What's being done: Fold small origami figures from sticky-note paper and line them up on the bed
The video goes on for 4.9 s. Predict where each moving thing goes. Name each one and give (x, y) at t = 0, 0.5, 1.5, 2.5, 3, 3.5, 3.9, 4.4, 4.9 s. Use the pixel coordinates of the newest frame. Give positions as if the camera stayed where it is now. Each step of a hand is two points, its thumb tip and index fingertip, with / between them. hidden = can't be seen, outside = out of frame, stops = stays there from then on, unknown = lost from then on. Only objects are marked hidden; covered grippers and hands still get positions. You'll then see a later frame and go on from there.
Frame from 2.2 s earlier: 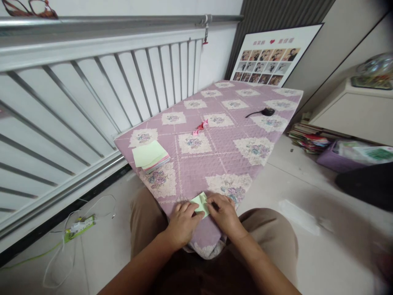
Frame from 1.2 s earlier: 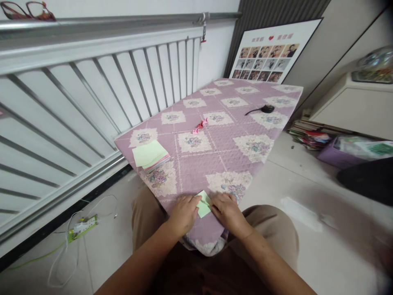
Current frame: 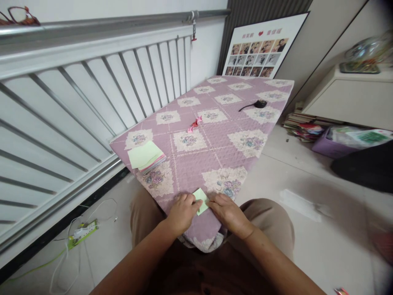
left hand: (196, 209)/(202, 202) (193, 217)/(201, 210) (191, 211)/(199, 207) (191, 200)/(191, 199) (191, 197)/(194, 198) (192, 212)/(193, 215) (190, 211)/(189, 214) (190, 207)/(187, 211) (191, 207)/(187, 207)
right hand: (210, 207)/(205, 206) (214, 210)/(208, 205) (206, 201)/(208, 196) (205, 201)/(205, 200) (204, 197)/(204, 199) (204, 213)/(204, 214) (206, 210)/(209, 213) (205, 206)/(210, 212) (205, 207)/(211, 213)

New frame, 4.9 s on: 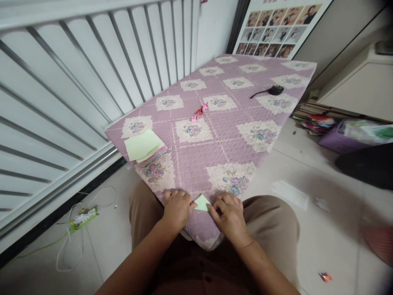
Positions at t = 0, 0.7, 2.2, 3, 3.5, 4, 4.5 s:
left hand: (194, 204)/(189, 204) (194, 203)/(188, 204) (195, 221)/(201, 208) (183, 216)/(188, 207) (192, 207)/(195, 205) stops
right hand: (210, 205)/(215, 211) (199, 219)/(194, 209) (215, 223)/(207, 211) (203, 210)/(199, 204) (204, 207)/(199, 204) stops

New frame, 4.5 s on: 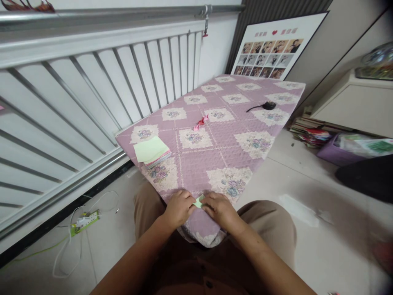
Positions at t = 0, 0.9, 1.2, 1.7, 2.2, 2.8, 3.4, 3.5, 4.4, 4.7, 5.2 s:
folded light green sticky note: (198, 202) (200, 197) (202, 195) (203, 187) (209, 194) (208, 198) stops
left hand: (195, 206)/(195, 204) (197, 201)/(194, 202) (198, 196)/(198, 197) (205, 199)/(204, 195) (207, 201)/(202, 201) (201, 202)/(203, 204) (198, 204)/(198, 202) (199, 202)/(198, 200) (209, 200)/(209, 198) (208, 202)/(208, 204) (200, 195)/(200, 192)
right hand: (204, 205)/(201, 203) (203, 202)/(205, 205) (209, 197)/(207, 201) (211, 192)/(209, 196) (217, 191)/(216, 196) (214, 197)/(212, 202) (208, 203)/(209, 209) (208, 198)/(211, 205) (208, 192)/(209, 196) stops

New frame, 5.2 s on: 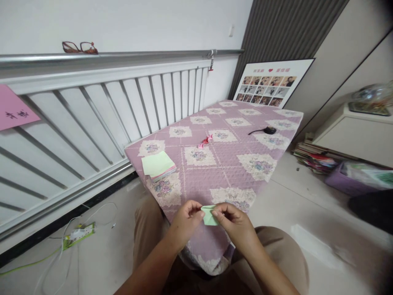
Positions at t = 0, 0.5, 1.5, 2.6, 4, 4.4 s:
left hand: (203, 213)/(203, 210) (203, 210)/(204, 212) (210, 220)/(210, 225) (197, 212)/(203, 209) (203, 220)/(206, 214) (203, 221)/(204, 217)
right hand: (213, 211)/(214, 214) (213, 210)/(215, 213) (216, 207)/(218, 207) (212, 211)/(212, 205) (215, 224)/(216, 224) (214, 220)/(217, 224)

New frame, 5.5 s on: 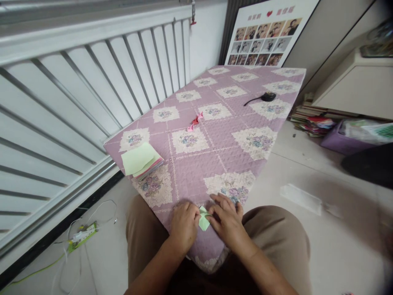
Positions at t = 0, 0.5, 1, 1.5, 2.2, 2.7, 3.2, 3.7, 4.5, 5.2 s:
left hand: (197, 215)/(198, 217) (195, 217)/(197, 219) (195, 216)/(198, 206) (196, 215)/(198, 206) (199, 218)/(207, 209) (197, 220)/(204, 208) (195, 238)/(198, 217) (203, 257)/(206, 216) (197, 222)/(197, 221) (198, 221)/(197, 214)
right hand: (210, 214)/(210, 215) (209, 215)/(212, 217) (208, 211)/(211, 215) (206, 210)/(211, 215) (210, 225)/(205, 209) (205, 249)/(199, 223) (209, 247)/(199, 227) (208, 251)/(199, 228) (206, 234)/(202, 230) (207, 217)/(207, 216)

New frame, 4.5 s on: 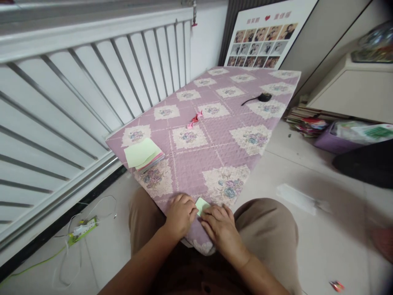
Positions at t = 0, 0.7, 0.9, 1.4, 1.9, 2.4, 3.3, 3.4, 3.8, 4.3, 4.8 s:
folded light green sticky note: (202, 206) (202, 208) (201, 209) (201, 209) (201, 209) (200, 208) (200, 211) (201, 211) (202, 214) (202, 217) (200, 216)
left hand: (196, 210)/(197, 210) (198, 210)/(196, 203) (197, 210)/(196, 208) (196, 209)/(196, 210) (196, 212)/(196, 212) (197, 225)/(202, 215) (198, 216)/(198, 216) (197, 212)/(195, 209) (195, 208)/(197, 210) (196, 219)/(194, 221) (194, 222)/(195, 224)
right hand: (205, 221)/(201, 218) (206, 206)/(206, 205) (206, 206)/(208, 207) (206, 205)/(208, 209) (209, 212)/(206, 212) (215, 220)/(204, 212) (208, 207)/(207, 207) (208, 208)/(207, 208) (207, 211)/(206, 213) (207, 217)/(207, 219) (208, 220)/(208, 220)

